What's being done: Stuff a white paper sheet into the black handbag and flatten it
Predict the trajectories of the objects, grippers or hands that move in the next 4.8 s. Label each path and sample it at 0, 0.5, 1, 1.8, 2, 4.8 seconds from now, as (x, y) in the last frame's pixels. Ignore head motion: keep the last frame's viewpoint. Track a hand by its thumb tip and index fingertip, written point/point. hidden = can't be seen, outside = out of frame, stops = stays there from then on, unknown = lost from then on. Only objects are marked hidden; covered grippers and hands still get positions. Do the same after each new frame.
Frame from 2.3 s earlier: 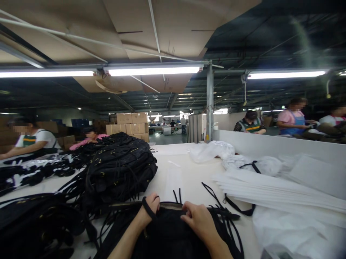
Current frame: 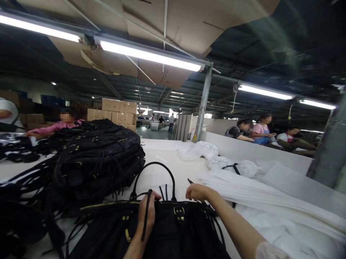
black handbag: (156, 234) (153, 235) (154, 234) (148, 230) (148, 231) (163, 237)
left hand: (154, 191)/(160, 198) (155, 193)/(160, 201) (144, 188)/(148, 192) unknown
right hand: (190, 198)/(187, 201) (211, 201)/(211, 198) (204, 205)/(208, 206) (188, 181)/(185, 185) (188, 183)/(186, 188) (227, 203)/(225, 207)

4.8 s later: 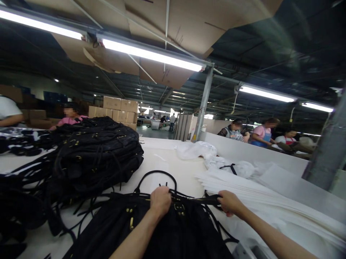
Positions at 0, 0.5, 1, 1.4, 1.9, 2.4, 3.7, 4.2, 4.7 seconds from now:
left hand: (173, 194)/(173, 197) (165, 194)/(167, 201) (185, 169)/(183, 180) (175, 179)/(178, 188) (161, 196)/(165, 192) (154, 197)/(160, 193) (188, 195)/(188, 196) (182, 193)/(184, 194) (179, 192)/(182, 194)
right hand: (222, 201)/(219, 204) (218, 192)/(214, 194) (195, 183)/(195, 197) (188, 195)/(191, 197) (208, 197)/(205, 195) (180, 198)/(185, 200) (180, 185)/(180, 190) unknown

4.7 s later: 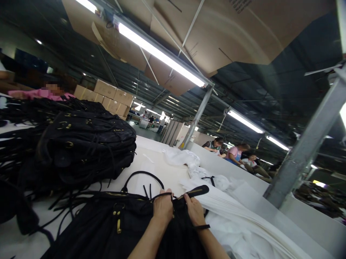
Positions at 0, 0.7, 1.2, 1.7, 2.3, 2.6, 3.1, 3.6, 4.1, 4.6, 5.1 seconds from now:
black handbag: (138, 232) (136, 227) (136, 226) (141, 225) (143, 222) (144, 222) (140, 225) (141, 225) (142, 227) (144, 226) (144, 230)
left hand: (170, 196)/(172, 198) (173, 197)/(173, 203) (185, 188)/(183, 201) (174, 183)/(171, 193) (169, 200)/(168, 197) (170, 204)/(174, 205) (174, 207)/(181, 205) (179, 192)/(174, 193) (162, 189)/(157, 192) (150, 201)/(148, 201) (152, 196)/(149, 194)
right hand: (186, 194)/(182, 203) (187, 194)/(185, 196) (187, 198)/(182, 200) (184, 195)/(182, 198) (188, 192)/(185, 193) (188, 192)/(185, 193) (182, 197)/(182, 200) (185, 196)/(183, 195) (185, 200)/(185, 204) (165, 200)/(161, 197) (161, 199)/(161, 200)

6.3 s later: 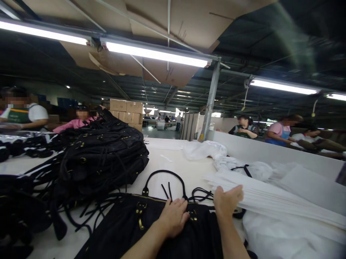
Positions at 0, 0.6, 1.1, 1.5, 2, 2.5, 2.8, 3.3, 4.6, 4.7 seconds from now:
black handbag: (165, 232) (159, 229) (161, 231) (163, 232) (161, 229) (161, 230) (161, 229) (156, 233) (162, 231) (155, 230)
left hand: (187, 214)/(188, 202) (163, 206)/(166, 207) (166, 204)/(168, 204) (177, 208)/(184, 204) (177, 221)/(184, 191) (142, 165)/(148, 162) (148, 174)/(153, 174) (160, 177)/(165, 162) (166, 172)/(167, 180) (163, 171)/(165, 180)

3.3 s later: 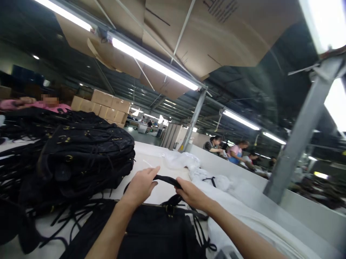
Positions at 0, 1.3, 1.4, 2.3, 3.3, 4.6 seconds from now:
black handbag: (147, 234) (151, 231) (146, 230) (139, 232) stops
white plastic tie strip: hidden hidden (258, 238) (175, 212) (178, 187) (173, 189)
left hand: (154, 182)/(160, 169) (162, 178)/(159, 185) (160, 177)/(159, 185) (165, 184)/(168, 191) (172, 183)/(172, 187) (164, 184)/(166, 187)
right hand: (177, 191)/(175, 190) (263, 239)/(258, 232) (247, 232)/(243, 227) (164, 191)/(165, 193) (178, 184)/(179, 196) (171, 179)/(174, 180)

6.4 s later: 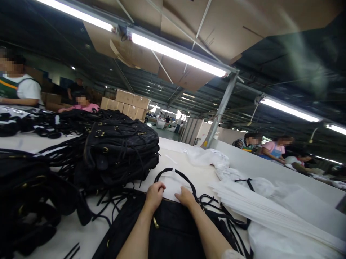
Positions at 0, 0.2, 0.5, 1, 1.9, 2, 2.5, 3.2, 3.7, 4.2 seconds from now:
black handbag: (172, 234) (172, 234) (172, 234) (172, 234) outside outside outside outside outside outside
white paper sheet: (171, 189) (170, 189) (170, 186) (177, 226) outside outside outside (194, 233) (187, 180) (188, 185)
right hand: (176, 194)/(178, 191) (175, 189)/(178, 190) (172, 187)/(175, 191) (189, 252)/(188, 253) unknown

